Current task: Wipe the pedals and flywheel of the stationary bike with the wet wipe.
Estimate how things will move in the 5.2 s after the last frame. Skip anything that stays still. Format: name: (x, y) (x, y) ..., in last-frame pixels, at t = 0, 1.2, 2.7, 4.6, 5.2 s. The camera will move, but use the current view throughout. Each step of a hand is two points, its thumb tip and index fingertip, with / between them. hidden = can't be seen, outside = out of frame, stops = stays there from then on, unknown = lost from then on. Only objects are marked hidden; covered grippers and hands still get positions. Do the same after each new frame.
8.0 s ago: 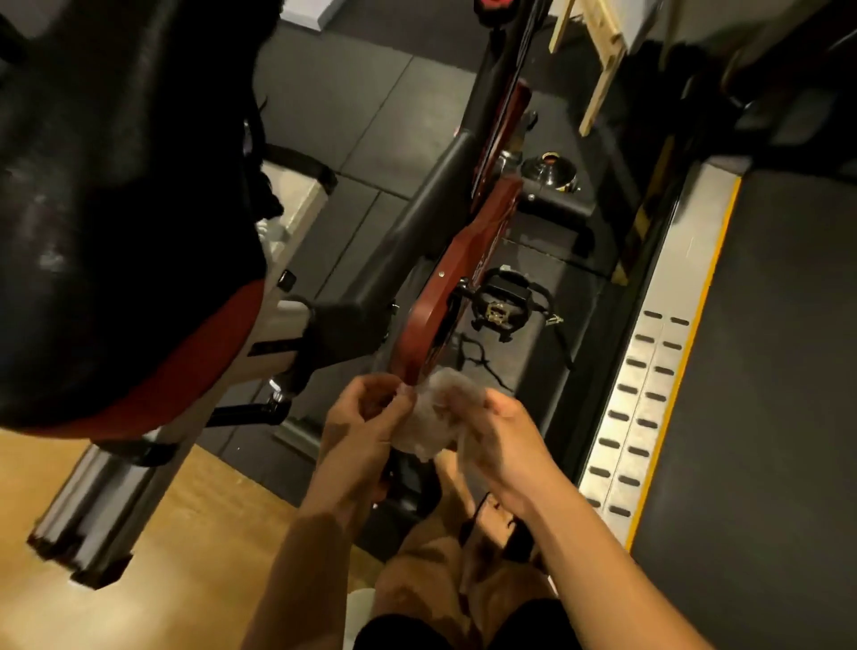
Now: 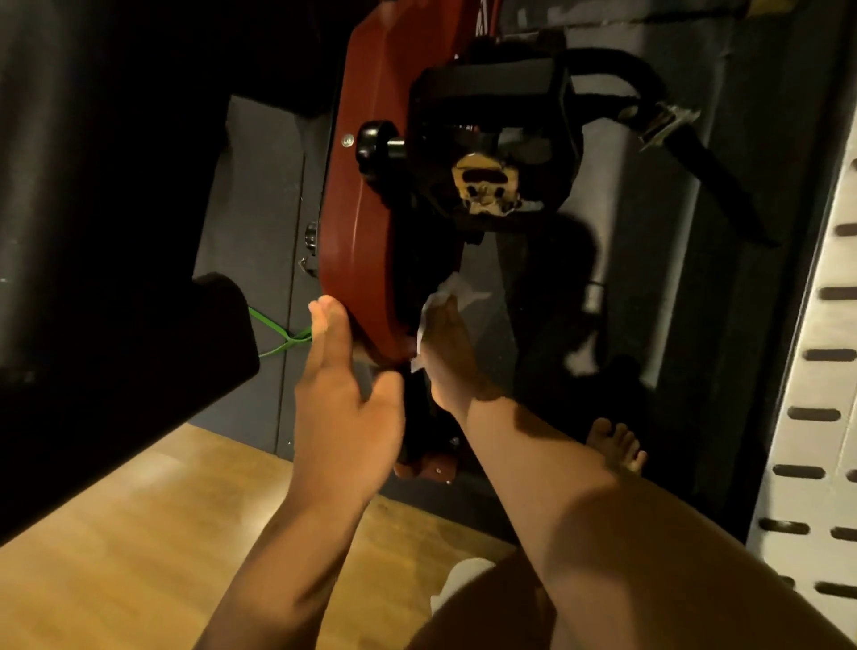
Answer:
white wet wipe: (439, 306) (428, 321) outside outside outside
left hand: (382, 362)/(331, 280) (333, 376)/(326, 290) unknown
right hand: (433, 310)/(436, 301) (427, 335)/(418, 326) unknown

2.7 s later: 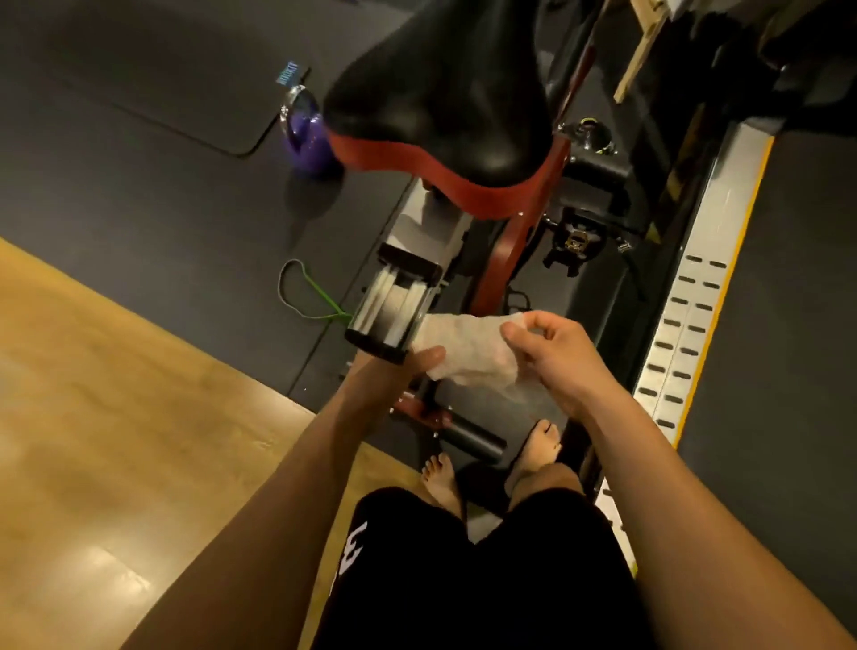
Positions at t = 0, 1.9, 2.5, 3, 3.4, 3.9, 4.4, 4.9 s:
white wet wipe: (469, 348) (204, 251) (131, 146) (302, 246) (394, 283) (459, 310) (491, 230) (476, 268)
left hand: (447, 348)/(442, 327) (204, 187)/(188, 193) (172, 125)/(215, 111) (335, 111)/(358, 134) (433, 189)/(433, 204) (453, 252)/(451, 252) (445, 241)/(440, 249) (453, 250)/(468, 250)
right hand: (500, 326)/(496, 324) (234, 287)/(230, 263) (70, 105)/(161, 127) (306, 264)/(321, 240) unknown

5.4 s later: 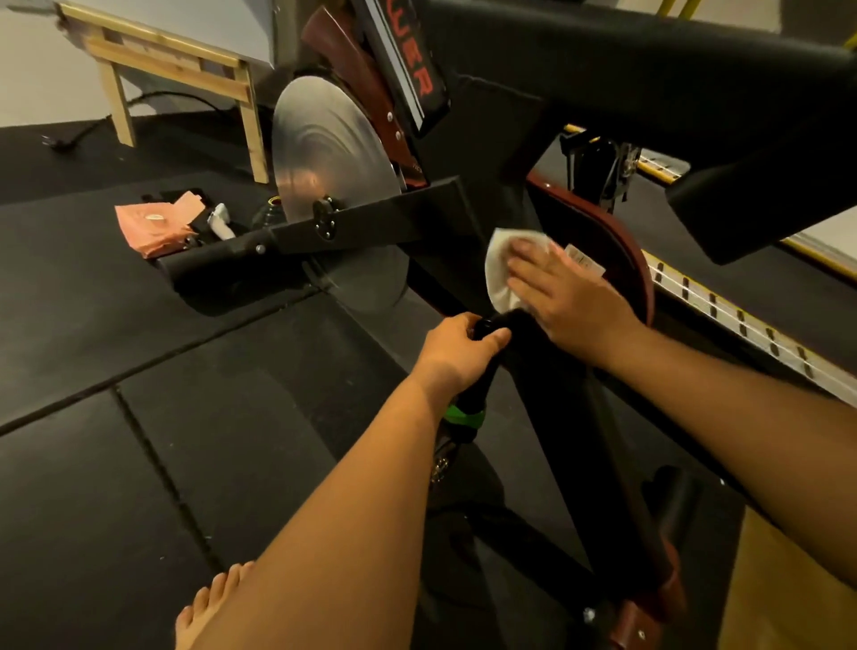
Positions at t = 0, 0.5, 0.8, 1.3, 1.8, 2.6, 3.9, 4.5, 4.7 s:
white wet wipe: (514, 265) (492, 223) (560, 364) (532, 246) (428, 250) (437, 251) (477, 310) (583, 413) (596, 413)
left hand: (506, 326)/(483, 317) (509, 327)/(485, 320) (522, 357)/(518, 341) (530, 287)/(533, 273) (413, 267)/(415, 245) (441, 264)/(443, 259) (463, 319)/(459, 301) (526, 385)/(526, 394) (527, 385)/(526, 389)
right hand: (540, 303)/(520, 270) (519, 254)/(501, 229) (585, 400)/(559, 369) (546, 292)/(530, 262) (528, 280)/(512, 237) (526, 319)/(521, 287) (567, 332)/(555, 320) (626, 401)/(617, 404) (659, 391)/(654, 395)

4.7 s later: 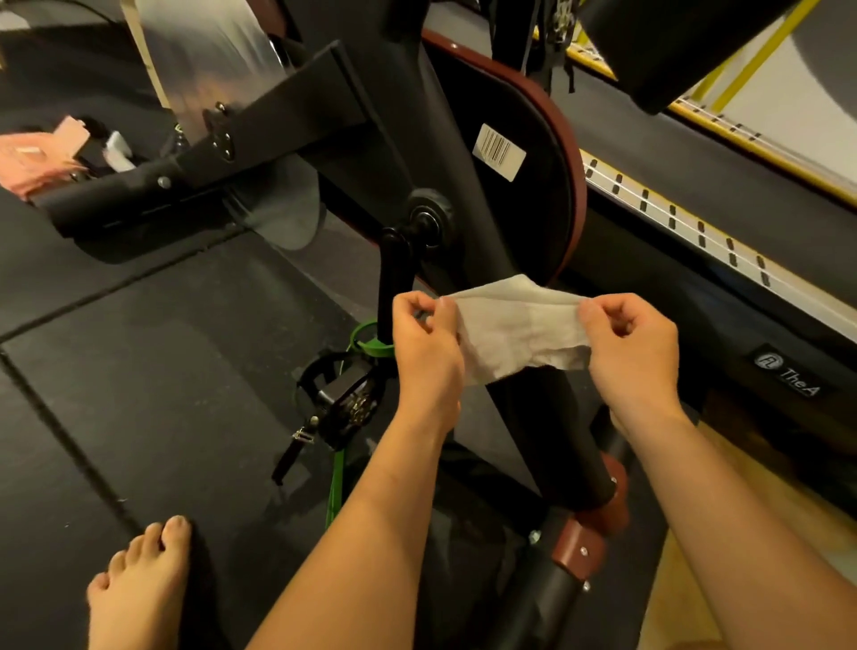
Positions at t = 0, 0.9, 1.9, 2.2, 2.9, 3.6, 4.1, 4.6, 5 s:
white wet wipe: (520, 330) (505, 313) (491, 299) (556, 422) (577, 447) (599, 471) (592, 461) (547, 613) (579, 582)
left hand: (444, 304)/(441, 308) (425, 349)/(440, 326) (451, 361)/(459, 345) (469, 356)/(474, 344) (468, 343)/(476, 343) (547, 470)/(554, 487) (619, 485)/(609, 507) (540, 581)/(526, 594) (558, 538)/(537, 507)
right hand: (591, 299)/(583, 303) (509, 352)/(492, 340) (487, 358)/(461, 317) (580, 472)/(543, 441) (539, 366)/(525, 397) (602, 446)/(585, 457) (592, 485)/(596, 444) (564, 625)/(579, 599) (590, 591)/(602, 621)

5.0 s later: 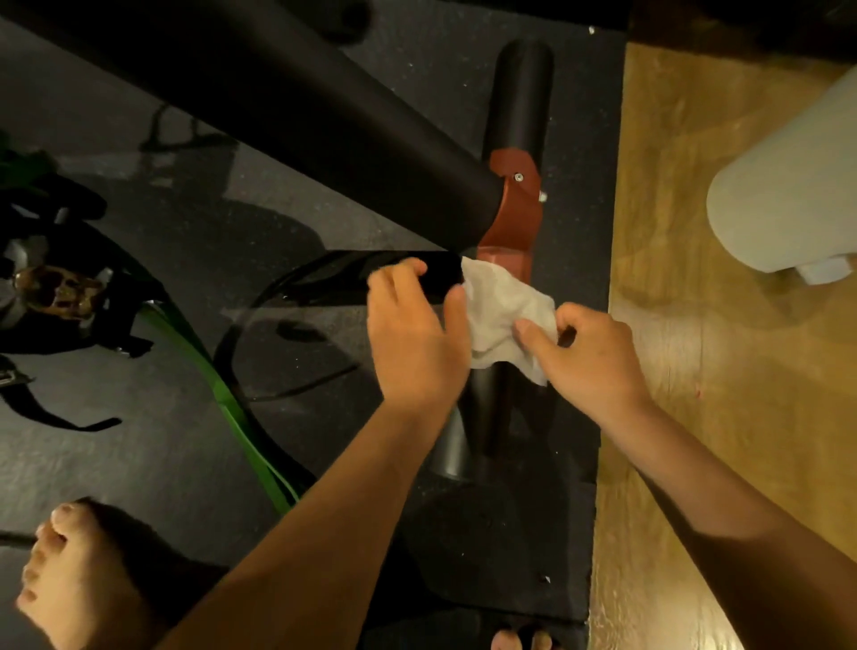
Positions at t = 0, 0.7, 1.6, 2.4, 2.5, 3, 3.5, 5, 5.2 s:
white wet wipe: (506, 316) (494, 290) (495, 291) (445, 308) (438, 345) (480, 341) (499, 346) (486, 248) (508, 279)
left hand: (457, 287)/(421, 267) (474, 296)/(457, 265) (439, 278)/(462, 285) (456, 318)/(478, 331) (456, 357)/(477, 383) (474, 345)/(456, 341) (526, 368)/(479, 321) (457, 267)/(429, 243) (479, 250)/(459, 236)
right hand: (520, 318)/(545, 339) (477, 350)/(492, 303) (447, 356)/(441, 310) (463, 385)/(461, 351) (465, 454)/(454, 411) (519, 376)/(513, 343) (514, 346)/(497, 377) (513, 229)/(537, 213) (535, 276)/(503, 285)

